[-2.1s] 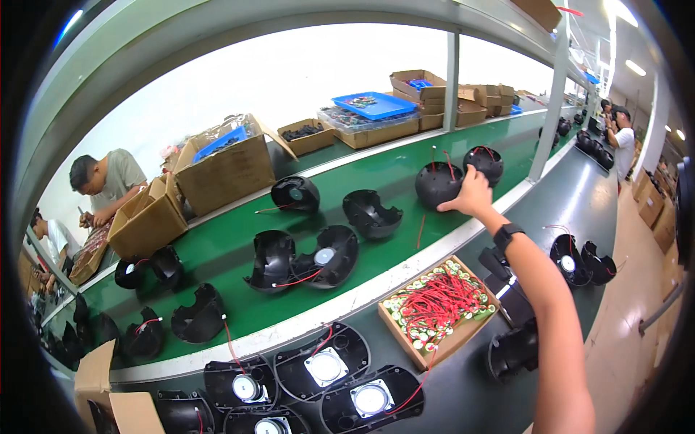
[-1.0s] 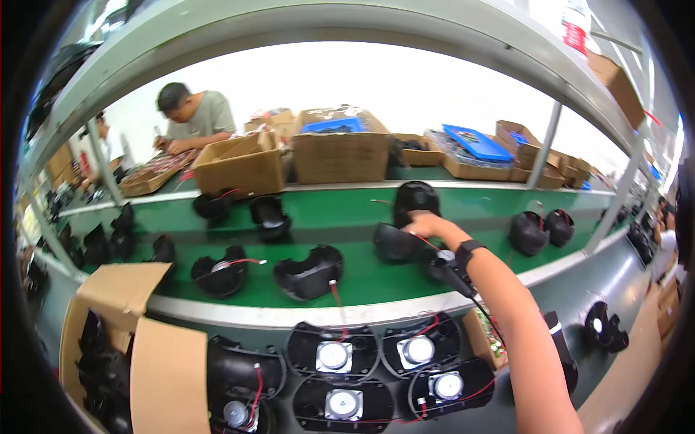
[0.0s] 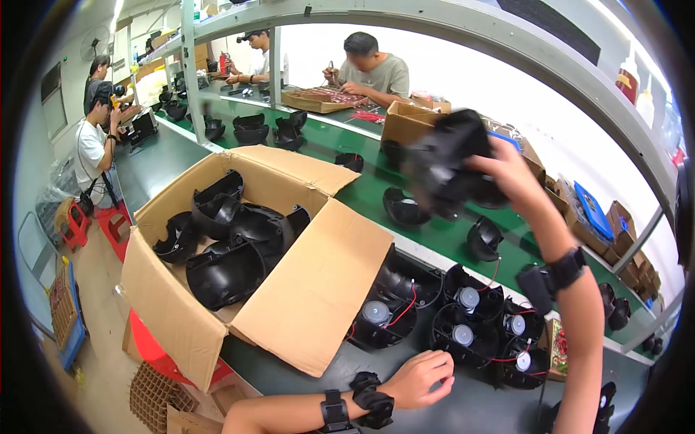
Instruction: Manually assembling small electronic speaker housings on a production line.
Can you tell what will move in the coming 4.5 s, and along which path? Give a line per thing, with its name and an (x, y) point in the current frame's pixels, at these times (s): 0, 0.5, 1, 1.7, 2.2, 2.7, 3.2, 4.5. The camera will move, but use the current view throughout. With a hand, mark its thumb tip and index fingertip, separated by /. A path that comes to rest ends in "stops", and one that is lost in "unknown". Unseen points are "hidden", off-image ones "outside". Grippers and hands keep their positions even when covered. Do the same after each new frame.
empty black plastic housing shell: (465, 152) (241, 196) (251, 190) stops
empty black plastic housing shell: (434, 179) (233, 206) hidden hidden hidden hidden hidden hidden
black housing shell with speaker and red wire: (562, 276) (562, 276) (562, 276) (556, 284) (528, 301) stops
black housing shell with speaker and red wire: (561, 229) (561, 229) (561, 229) (561, 229) (561, 229) (563, 241) (558, 231) (563, 391)
left hand: (451, 379)/(444, 377) (432, 407)/(435, 415) (445, 383)/(442, 383) (439, 379)/(437, 379) (436, 377)/(434, 378) (432, 372)/(432, 373) (440, 374)/(438, 375) (434, 372)/(439, 369)
right hand: (466, 162)/(462, 149) (231, 154)/(255, 158) (557, 215)/(560, 216) (563, 288)/(561, 282) (530, 313)/(533, 301) (563, 251)/(574, 248) (574, 240)/(570, 244) (547, 423)/(552, 405)

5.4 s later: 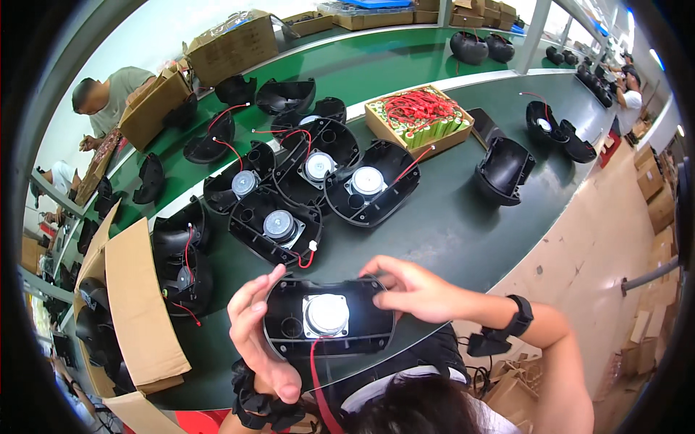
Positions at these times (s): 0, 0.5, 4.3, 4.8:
black housing shell with speaker and red wire: (328, 316) (371, 306) (381, 283) (381, 283)
left hand: (293, 394)/(267, 306) (358, 306)/(356, 287) unknown
right hand: (376, 299)/(362, 276) (418, 311)/(430, 324) unknown

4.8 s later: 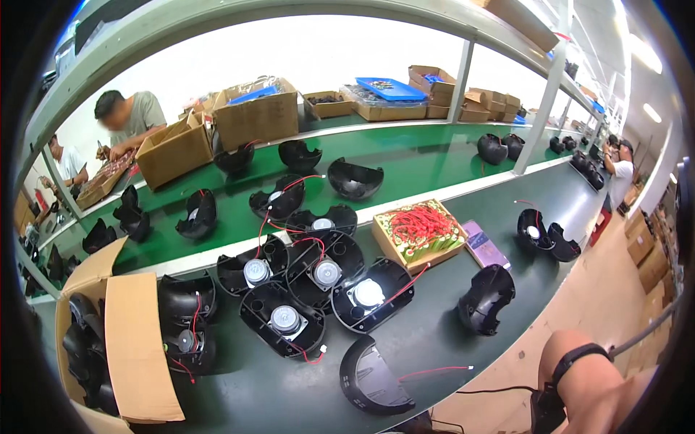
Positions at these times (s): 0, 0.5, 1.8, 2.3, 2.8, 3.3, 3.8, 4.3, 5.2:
black housing shell with speaker and red wire: (372, 378) (372, 378) (371, 377) (380, 379) (373, 379) (379, 378) (371, 388) (365, 402) (373, 409)
green battery with red wire: hidden hidden hidden hidden (455, 239) (493, 201) (402, 371) (382, 385) (374, 390)

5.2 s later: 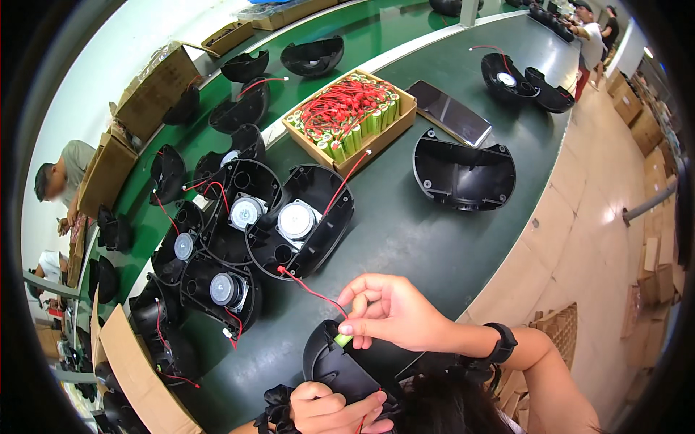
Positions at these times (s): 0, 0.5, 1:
black housing shell with speaker and red wire: (341, 369) (321, 368) (348, 391)
left hand: (388, 413)/(373, 406) outside/(337, 419) outside/(381, 433)
right hand: (343, 328)/(342, 307) (354, 293)/(336, 289) (337, 294)/(310, 362)

